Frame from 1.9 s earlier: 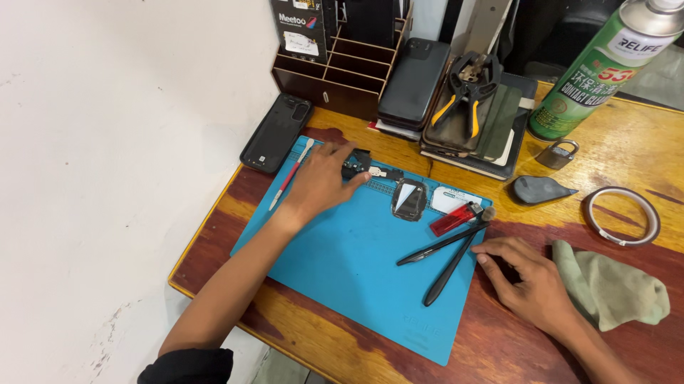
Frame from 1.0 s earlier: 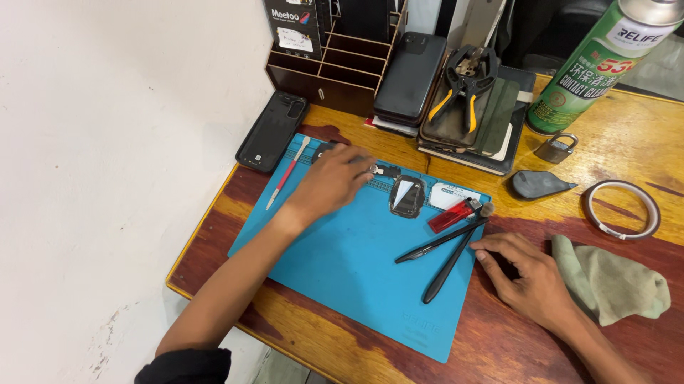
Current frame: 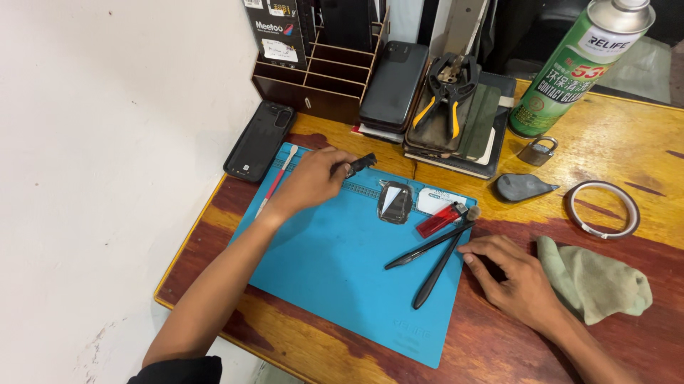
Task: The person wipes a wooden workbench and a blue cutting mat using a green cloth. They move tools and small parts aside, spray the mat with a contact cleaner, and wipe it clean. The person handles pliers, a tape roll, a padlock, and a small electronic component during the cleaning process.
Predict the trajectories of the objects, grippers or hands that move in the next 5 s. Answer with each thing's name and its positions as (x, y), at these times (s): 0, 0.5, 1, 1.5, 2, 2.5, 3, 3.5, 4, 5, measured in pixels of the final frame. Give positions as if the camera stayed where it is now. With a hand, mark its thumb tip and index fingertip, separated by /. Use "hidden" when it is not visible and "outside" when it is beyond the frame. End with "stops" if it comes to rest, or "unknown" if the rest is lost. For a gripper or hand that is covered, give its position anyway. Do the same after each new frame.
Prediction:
small black phone speaker module: (360, 163) (361, 169) (362, 176) (351, 173) stops
glossy black rounded plate: (394, 202) (394, 202) (394, 202) (394, 206) (380, 220) (388, 224) stops
left hand: (348, 167)/(356, 159) (345, 166)/(356, 163) (353, 166)/(358, 166) (396, 238)/(405, 183) (371, 256)/(384, 207) (398, 196)/(419, 191) (401, 188)/(397, 188) (387, 178)/(380, 173) (393, 183)/(392, 179) (384, 180)/(382, 179)

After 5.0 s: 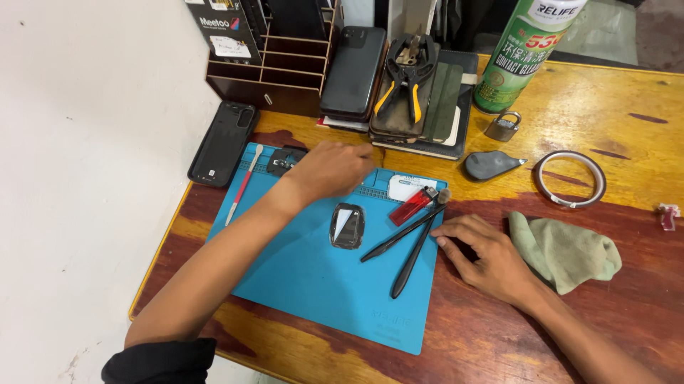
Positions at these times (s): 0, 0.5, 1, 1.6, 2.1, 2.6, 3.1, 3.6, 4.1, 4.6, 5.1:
red lighter: (411, 206) (411, 206) (411, 206) (415, 201) (409, 190) (410, 184) (413, 190) (395, 186) (389, 184) (387, 181) (388, 175)
black pen: (402, 235) (402, 235) (402, 235) (402, 235) (402, 235) (410, 204) (414, 202) (396, 203) (390, 202) (390, 205) (386, 206)
black toothbrush: (416, 251) (416, 251) (416, 251) (416, 251) (416, 251) (416, 251) (416, 251) (418, 248) (416, 246) (398, 208) (391, 204)
left hand: (360, 171)/(357, 170) (399, 196)/(409, 179) (410, 188)/(400, 184) (413, 217)/(399, 203) (421, 204)/(402, 180) (411, 216)/(403, 211) (427, 204)/(421, 181) (405, 195)/(399, 173) (398, 194)/(394, 172) (394, 195)/(384, 172) (392, 190)/(382, 167)
right hand: (441, 244)/(435, 232) (440, 244)/(436, 232) (439, 244)/(434, 232) (438, 246)/(434, 232) (437, 245)/(434, 233) (439, 243)/(436, 232) (433, 241)/(426, 223) (428, 218)/(435, 204) (418, 215)/(429, 205) (409, 185)/(415, 181) (404, 189)/(407, 174)

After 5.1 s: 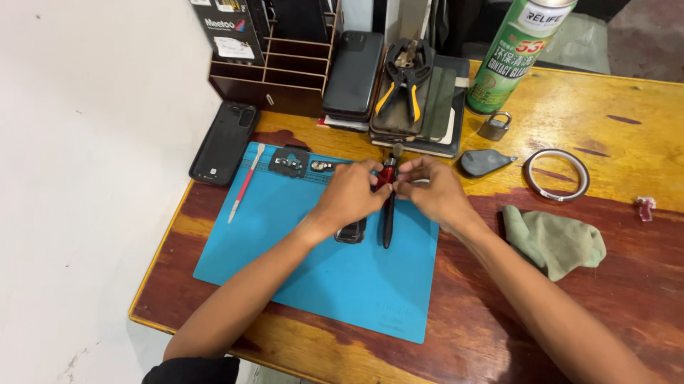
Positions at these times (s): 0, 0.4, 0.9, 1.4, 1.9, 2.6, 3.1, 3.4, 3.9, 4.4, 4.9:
red lighter: (386, 174) (389, 166) (291, 175) (230, 152) (219, 147) (211, 151) stops
black pen: (385, 203) (385, 203) (308, 200) (241, 185) (233, 157) (217, 159) stops
black toothbrush: (390, 201) (391, 198) (312, 194) (248, 163) (241, 146) (229, 152) stops
correction tape dispenser: (484, 162) (484, 162) (484, 162) (484, 162) (484, 162) (484, 162) (484, 162) (484, 162) (486, 162) (489, 167) (512, 192)
green cloth: (554, 240) (554, 240) (554, 240) (554, 240) (554, 240) (554, 240) (554, 240) (554, 240) (554, 240) (540, 236) (549, 169)
left hand: (389, 188)/(379, 166) (387, 179)/(386, 166) (286, 175)/(301, 165) (222, 156)/(228, 148) (247, 176)/(236, 162) (345, 227)/(332, 190) (348, 234)/(339, 183) (394, 228)/(390, 191) (471, 181)/(472, 150) (470, 167)/(480, 156) (502, 195)/(513, 171)
right hand: (400, 188)/(403, 174) (399, 179)/(404, 168) (313, 178)/(320, 165) (247, 153)/(260, 145) (259, 147)/(256, 133) (392, 194)/(390, 179) (411, 208)/(421, 172) (510, 189)/(507, 178) (531, 207)/(531, 194) (515, 247)/(497, 218) (522, 169)/(528, 172)

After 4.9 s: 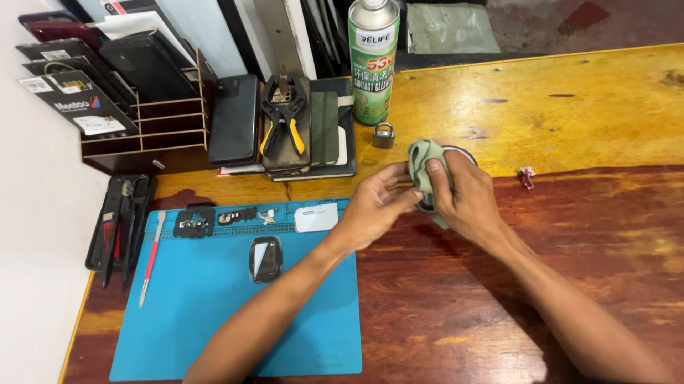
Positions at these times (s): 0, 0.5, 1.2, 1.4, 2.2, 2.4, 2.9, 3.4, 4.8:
correction tape dispenser: (419, 192) (404, 155) (428, 138) (429, 171) (394, 162) (321, 206) (302, 216) stops
green cloth: (427, 171) (430, 168) (427, 173) (462, 167) (472, 160) (467, 162) (382, 180) (388, 356) (426, 215)
left hand: (419, 194)/(424, 168) (414, 183)/(412, 155) (411, 194)/(428, 182) (421, 190)/(439, 177) (385, 196)/(381, 166) (329, 223)/(318, 210) (364, 276)/(348, 250) (353, 284)/(352, 250) (344, 295)/(352, 264)
right hand: (429, 165)/(437, 165) (437, 170)/(440, 149) (441, 173)/(447, 153) (482, 148)/(471, 138) (501, 131)/(469, 148) (485, 128)/(468, 153) (386, 189)/(384, 159) outside/(391, 383) (427, 234)/(425, 221)

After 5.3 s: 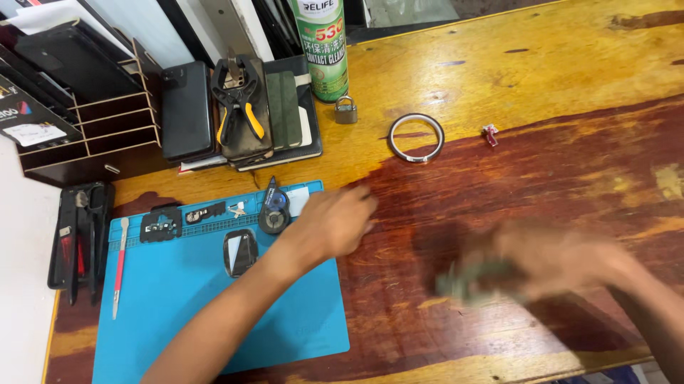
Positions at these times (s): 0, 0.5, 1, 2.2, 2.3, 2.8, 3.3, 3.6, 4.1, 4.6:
green cloth: (472, 279) (465, 132) (401, 334) (403, 242) (398, 197) (405, 197) (405, 197) (405, 197) (408, 168) (423, 160)
thin brown tape roll: (416, 139) (407, 142) (385, 150) (346, 168) (346, 167) (346, 166) (348, 164) (347, 170) (360, 159) (355, 161)
left hand: (367, 227)/(363, 214) (405, 165)/(405, 159) (381, 162)/(376, 159) (339, 191)/(341, 187) (340, 191)/(342, 188) (346, 198)/(344, 191) (357, 203)/(346, 192) (345, 212)/(343, 193) (348, 178)/(351, 172) (342, 158)/(341, 152)
right hand: (471, 298)/(444, 296) (470, 139)/(473, 121) (429, 359)/(416, 355) (409, 249)/(382, 228) (401, 214)/(390, 182) (489, 139)/(487, 130) (423, 121)/(423, 111) (404, 138)/(405, 134) (411, 170)/(397, 157) (422, 161)/(416, 132)

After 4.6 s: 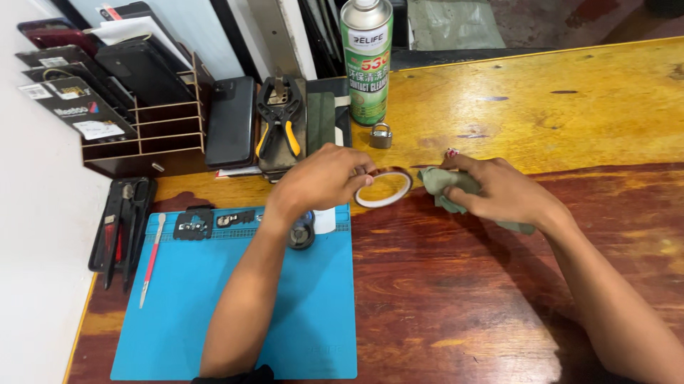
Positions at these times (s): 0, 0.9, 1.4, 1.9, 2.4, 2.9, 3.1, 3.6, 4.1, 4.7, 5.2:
green cloth: (451, 190) (479, 198) (481, 191) (477, 207) (519, 215) (515, 215) (493, 197) (436, 279) (428, 188) (483, 189) (440, 316)
thin brown tape roll: (383, 187) (383, 204) stops
red-handled metal pry tool: (152, 260) (152, 260) (172, 238) (253, 227) (443, 326) (423, 266) (399, 175) (388, 204) (384, 206) (387, 200) (382, 204)
left hand: (369, 180)/(369, 173) (311, 214)/(304, 208) (182, 253)/(187, 249) (264, 221)/(264, 206) (427, 365)/(441, 366) (424, 299)/(448, 306) (403, 192)/(410, 173) (390, 203)/(396, 200) (384, 204)/(386, 201) (387, 198)/(387, 192) (385, 200)/(384, 185)
right hand: (450, 192)/(447, 160) (462, 207)/(455, 179) (466, 200)/(460, 173) (458, 210)/(448, 194) (495, 213)/(485, 201) (493, 215)/(484, 198) (477, 197)/(465, 170) (442, 297)/(416, 291) (415, 211)/(409, 192) (481, 197)/(465, 177) (439, 333)/(413, 329)

